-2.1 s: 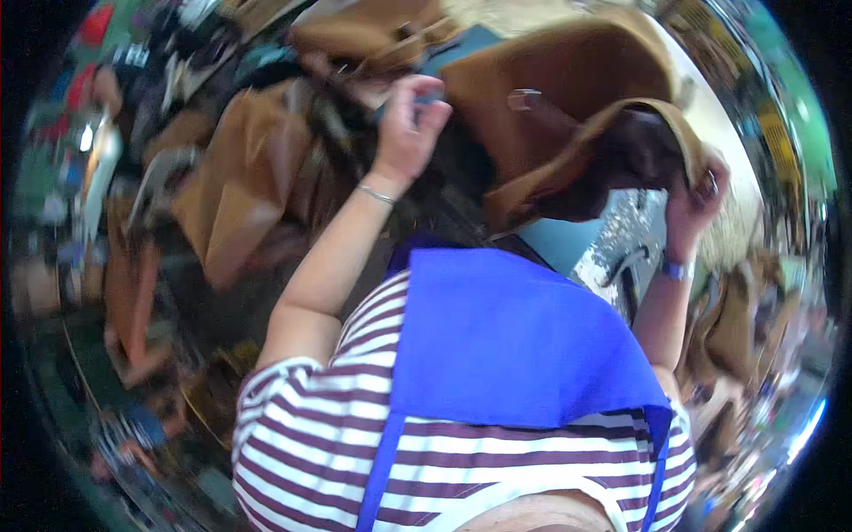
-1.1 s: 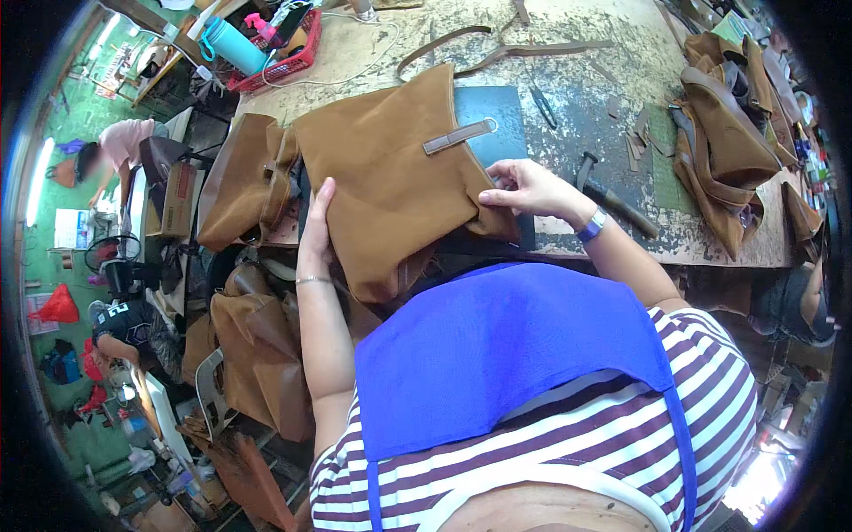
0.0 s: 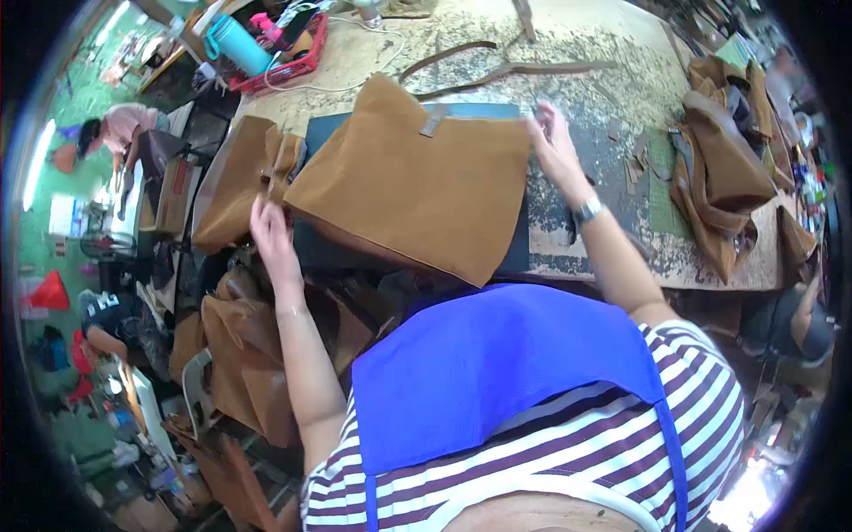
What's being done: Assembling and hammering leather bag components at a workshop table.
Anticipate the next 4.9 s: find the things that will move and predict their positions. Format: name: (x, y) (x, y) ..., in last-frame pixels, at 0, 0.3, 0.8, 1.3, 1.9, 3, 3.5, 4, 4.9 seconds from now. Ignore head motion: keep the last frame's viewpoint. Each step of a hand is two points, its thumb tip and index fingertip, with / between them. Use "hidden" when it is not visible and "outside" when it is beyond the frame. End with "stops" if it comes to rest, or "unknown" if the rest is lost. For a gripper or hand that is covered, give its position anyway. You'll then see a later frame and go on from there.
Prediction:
brown suede tote bag: (415, 184) (417, 181) (411, 195) (411, 195) (411, 195) (411, 195) (411, 195) (411, 195) (414, 208)
long brown leather strap: (426, 63) (426, 63) (429, 50) (315, 108) (319, 152) (402, 167) (233, 152) (236, 143) (716, 369)
left hand: (281, 214)/(271, 202) (314, 231)/(306, 222) (313, 271)/(300, 251) (206, 130)/(207, 142) (297, 199)/(298, 164) (447, 263)/(459, 245) (168, 267)/(170, 279) (165, 242)/(172, 238) (294, 186)/(291, 188)
right hand: (519, 116)/(534, 100) (483, 105)/(490, 76) (444, 55)/(445, 51) (456, 84)/(447, 75) (340, 105)/(332, 83) (474, 150)/(438, 168) outside/(376, 9) (313, 16)/(296, 26) (790, 397)/(797, 364)

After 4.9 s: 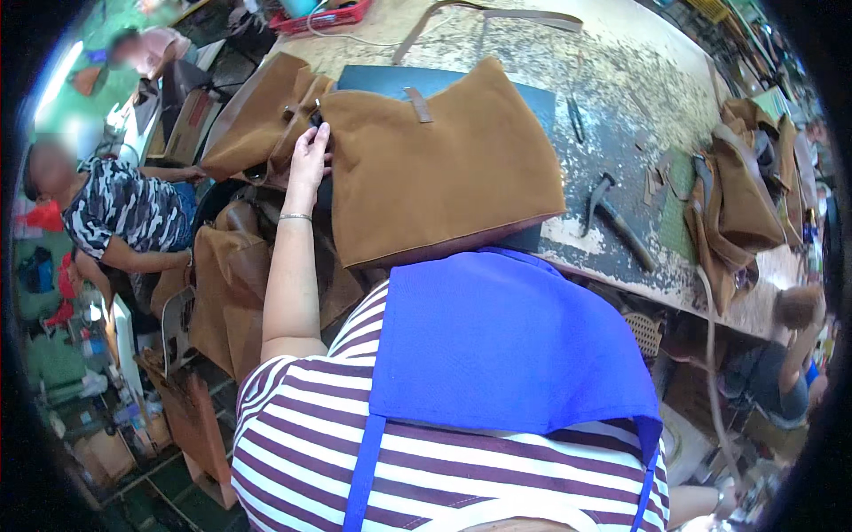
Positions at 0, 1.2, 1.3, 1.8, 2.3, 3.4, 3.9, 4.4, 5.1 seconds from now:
brown suede tote bag: (439, 170) (348, 95) (366, 94) (401, 124) (400, 139) (418, 149) (413, 148) (406, 151) (405, 146)
long brown leather strap: (712, 359) (506, 153) (515, 153) (716, 149) (658, 198) (614, 213) stops
left hand: (328, 126)/(323, 132) (397, 109)/(378, 81) (397, 116)/(381, 100) (458, 196)/(452, 184) (460, 201)/(456, 205) (483, 200)/(483, 186) (474, 186)/(480, 179) (469, 182)/(479, 177) (470, 177)/(482, 175)
right hand: (782, 401)/(791, 367) (406, 98)/(405, 97) (417, 99)/(422, 96) (753, 91)/(735, 98) (692, 103)/(672, 91) (522, 179)/(517, 165) (510, 180)/(504, 170) stops

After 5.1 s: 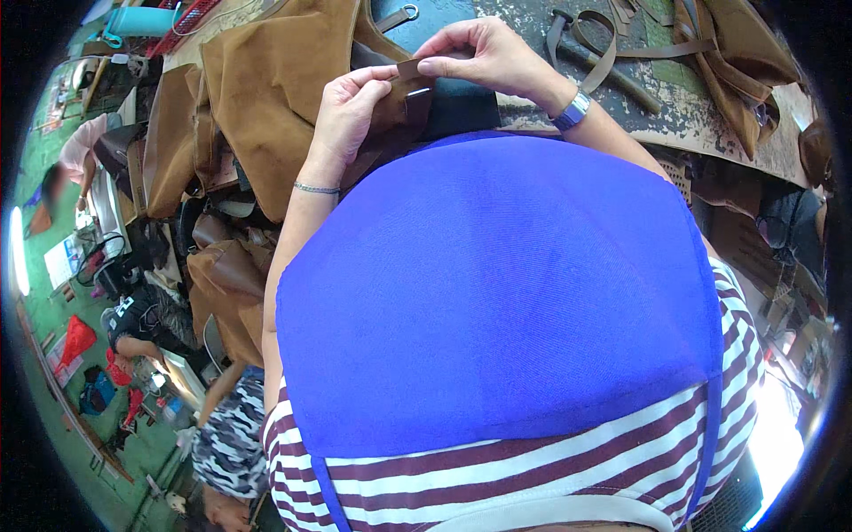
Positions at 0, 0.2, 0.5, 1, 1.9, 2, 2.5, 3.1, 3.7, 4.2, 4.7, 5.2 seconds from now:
brown suede tote bag: (293, 90) (297, 98) (295, 98) (293, 94) (281, 123) (269, 126) (233, 123) (214, 131) (199, 132) (189, 126) (170, 113) (352, 77)
long brown leather strap: (592, 64) (600, 65) (600, 62) (598, 67) (293, 39) (274, 45) (224, 49) (206, 55) (159, 57) (148, 46) (138, 15) outside
left hand: (387, 81)/(402, 71) (397, 81)/(411, 70) (392, 82)/(407, 73) (401, 75)/(410, 73) (280, 59)/(253, 15) (261, 62)/(230, 17) (200, 69)/(177, 20) (184, 63)/(174, 28) (142, 87)/(135, 29) (116, 83)/(114, 30) unknown
right hand: (425, 69)/(420, 60) (430, 67)/(424, 61) (427, 75)/(422, 67) (424, 72)/(422, 65) (305, 16)/(315, 16) (303, 18)/(310, 21) (251, 45)/(250, 45) (225, 56)/(232, 58) (197, 17)/(200, 24) (183, 21)/(184, 17) outside (198, 81)/(217, 67)

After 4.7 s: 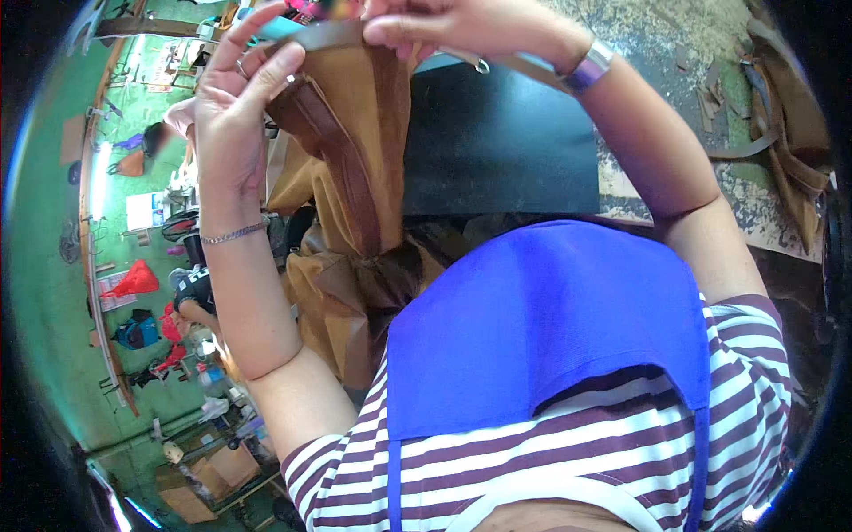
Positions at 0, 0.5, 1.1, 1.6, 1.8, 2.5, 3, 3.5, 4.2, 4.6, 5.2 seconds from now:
brown suede tote bag: (349, 133) (490, 144) (485, 148) (486, 158) (484, 160) (485, 163) (484, 128) (487, 160) (485, 152) (483, 167) (479, 162)
long brown leather strap: (333, 35) (527, 86) (458, 71) (484, 78) (486, 81) (490, 88) (522, 82) (520, 150) (426, 63) (427, 85) (435, 80)
left hand: (290, 56)/(278, 9) (349, 145)/(337, 109) (371, 138)/(364, 116) (373, 163)/(363, 139) (372, 165)/(364, 143) (380, 156)/(374, 137) (373, 134)/(361, 114) (397, 105)/(397, 88) (397, 108)/(396, 93) (396, 113)/(393, 99) (391, 114)/(390, 101)
right hand: (370, 30)/(377, 38) (365, 110)/(380, 101) (372, 124)/(376, 115) (387, 130)/(393, 123) (391, 134)/(396, 128) (395, 136)/(406, 134) (498, 19)/(504, 1) (550, 151)/(570, 114) outside (444, 90)/(442, 69) (461, 111)/(452, 101)

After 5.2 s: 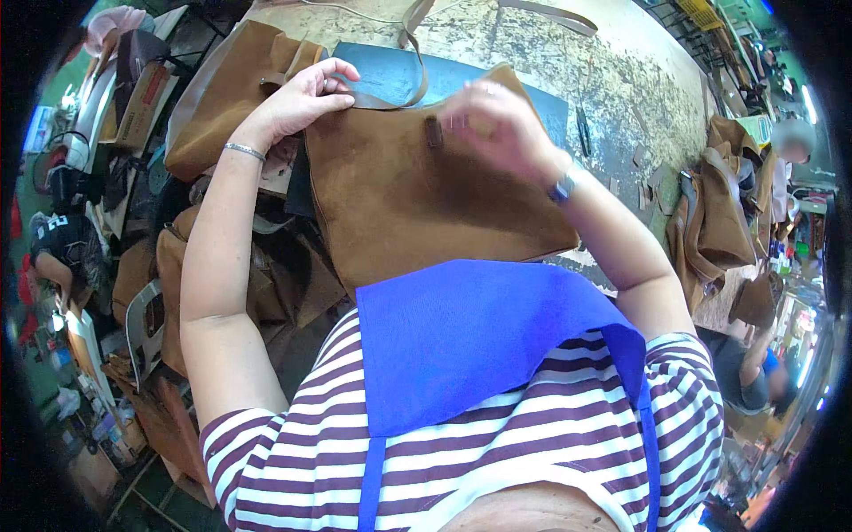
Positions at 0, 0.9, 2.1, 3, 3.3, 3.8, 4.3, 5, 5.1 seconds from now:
brown suede tote bag: (433, 186) (433, 194) (428, 194) (420, 199) (418, 200) (416, 199) (415, 198) (427, 194) (428, 194)
long brown leather strap: (421, 82) (391, 107) (371, 101) (361, 107) (353, 106) (357, 106) (356, 107) (380, 106) (381, 105)
left hand: (353, 99)/(356, 83) (356, 105)/(358, 93) (350, 106)/(356, 89) (338, 106)/(349, 86) (334, 106)/(343, 86) (336, 110)/(345, 85) (339, 109)/(347, 85) (367, 107)/(368, 81) (364, 105)/(366, 80)
right hand: (449, 131)/(446, 117) (432, 107)/(437, 98) (387, 91)/(391, 105) (374, 103)/(381, 115) (377, 98)/(382, 108) (383, 108)/(389, 111) (379, 113)/(378, 115) (403, 108)/(403, 108) (402, 112)/(403, 113)

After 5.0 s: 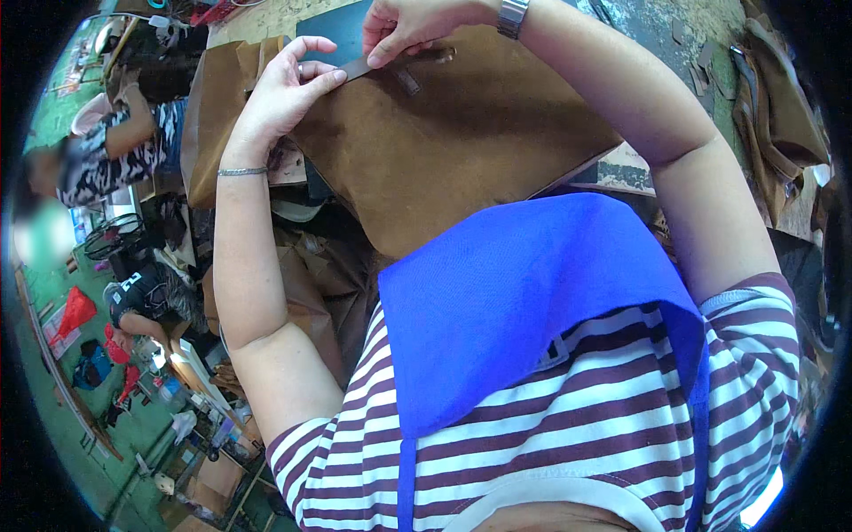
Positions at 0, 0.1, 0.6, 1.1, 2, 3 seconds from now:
long brown leather strap: (355, 68) (357, 66) (356, 65) (372, 55) (371, 50) (385, 48)
left hand: (343, 74)/(336, 49) (339, 73)/(332, 49) (337, 72)/(329, 50) (369, 61)/(363, 34) (357, 62)/(342, 43) (379, 59)/(363, 38)
right hand: (375, 61)/(381, 59) (377, 64)/(384, 63) (379, 61)/(386, 60) (381, 62)/(387, 55) (394, 36)/(388, 28) (396, 43)/(395, 33)

